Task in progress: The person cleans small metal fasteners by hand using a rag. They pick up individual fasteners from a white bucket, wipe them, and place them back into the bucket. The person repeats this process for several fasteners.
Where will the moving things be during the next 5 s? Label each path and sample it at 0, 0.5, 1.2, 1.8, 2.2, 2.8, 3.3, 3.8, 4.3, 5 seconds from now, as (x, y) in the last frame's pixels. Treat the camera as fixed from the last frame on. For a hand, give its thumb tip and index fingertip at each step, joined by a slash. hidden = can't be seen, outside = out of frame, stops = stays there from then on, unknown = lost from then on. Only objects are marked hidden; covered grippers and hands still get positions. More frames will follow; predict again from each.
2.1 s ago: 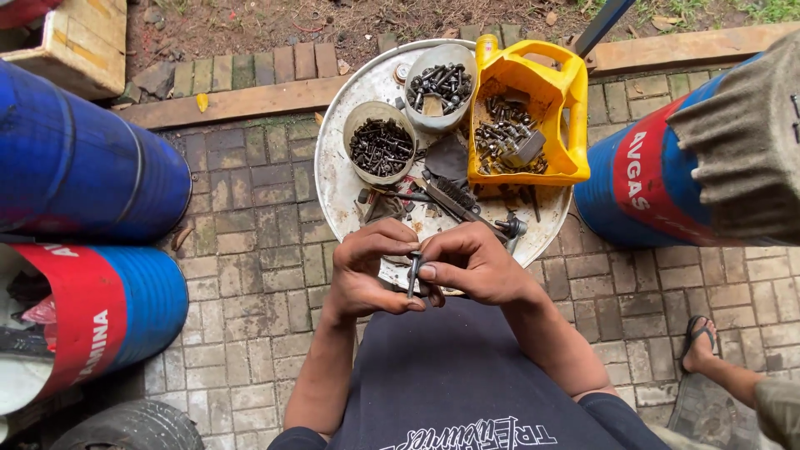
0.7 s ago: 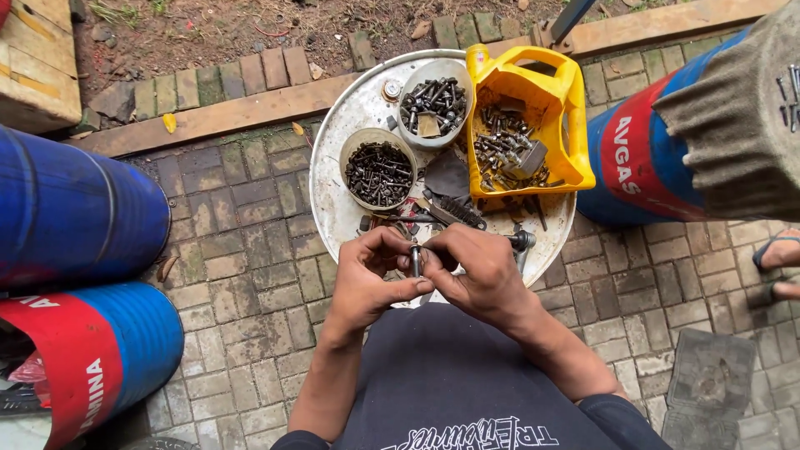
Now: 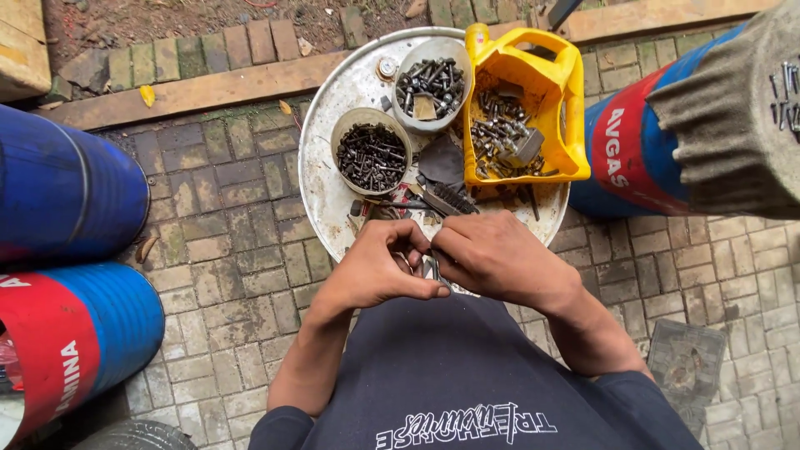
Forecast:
small metal bolt: (421, 267) (429, 243) (445, 266) (439, 289) (445, 290) (450, 269) (454, 277) (454, 285) (459, 283) (454, 292)
small grey cleaning strip: (436, 273) (430, 281) (448, 266) hidden hidden (456, 292) (460, 294) (464, 297) (463, 287) (465, 281)
left hand: (441, 290)/(427, 258) (441, 254)/(434, 238) (449, 276)/(451, 240) (448, 291)/(446, 267) (449, 290)/(451, 269) (451, 265)/(455, 250) (454, 275)/(455, 263) (454, 277)/(465, 272) (451, 273)/(472, 268) (448, 282)/(466, 277)
right hand: (431, 251)/(453, 252) (429, 244)/(433, 255) (445, 276)/(458, 274) (459, 298)/(447, 296) (462, 302)/(459, 311) (459, 278)/(457, 285) (466, 280)/(461, 289) (466, 287)/(464, 292) (466, 294)/(468, 283) (460, 298)/(458, 291)

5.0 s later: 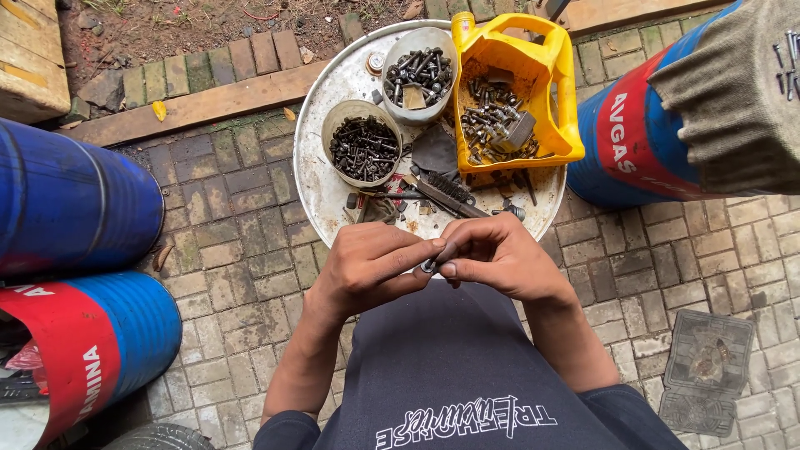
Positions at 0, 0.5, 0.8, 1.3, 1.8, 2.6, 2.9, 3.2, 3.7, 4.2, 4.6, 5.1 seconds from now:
small metal bolt: (431, 262) (434, 267) (435, 270) (438, 275) (438, 286) (444, 286) (441, 283) (437, 267) (432, 261) (431, 256) (429, 259) (431, 278)
left hand: (426, 254)/(441, 246) (426, 253)/(447, 251) (423, 254)/(440, 255) (436, 279)/(440, 265) (436, 292)/(446, 271) (447, 292)/(451, 274) (447, 288)/(451, 273) (443, 267)/(444, 251) (439, 266)/(438, 246) (438, 263)/(440, 237) (435, 267)/(439, 240) (441, 283)/(440, 268)
right hand: (440, 270)/(439, 264) (437, 259)/(438, 255) (432, 256)/(436, 253) (435, 267)/(436, 265) (431, 275)/(446, 259) (434, 276)/(463, 259) (444, 274)/(450, 263) (448, 273)/(441, 277) (448, 268)/(443, 280) (448, 260)/(443, 276) (447, 266)/(440, 282) (453, 264)/(450, 270)

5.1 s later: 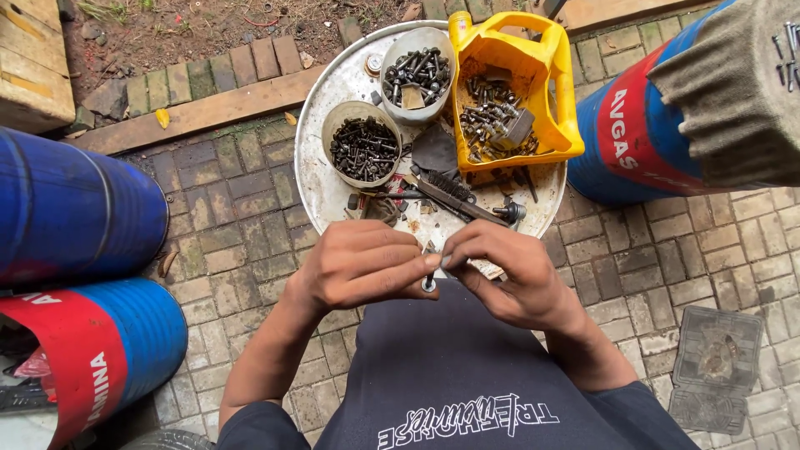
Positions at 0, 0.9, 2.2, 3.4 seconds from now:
small metal bolt: (429, 276) (432, 293) (437, 282) (429, 247)
small grey cleaning strip: (434, 251) (435, 257) (435, 252) (450, 265)
left hand: (439, 281)/(438, 266) (442, 303)/(443, 272) (441, 281)/(453, 270) (434, 265)/(407, 223)
right hand: (452, 262)/(448, 268) (444, 291)/(439, 302) (436, 288)/(444, 277) (438, 239)/(442, 232)

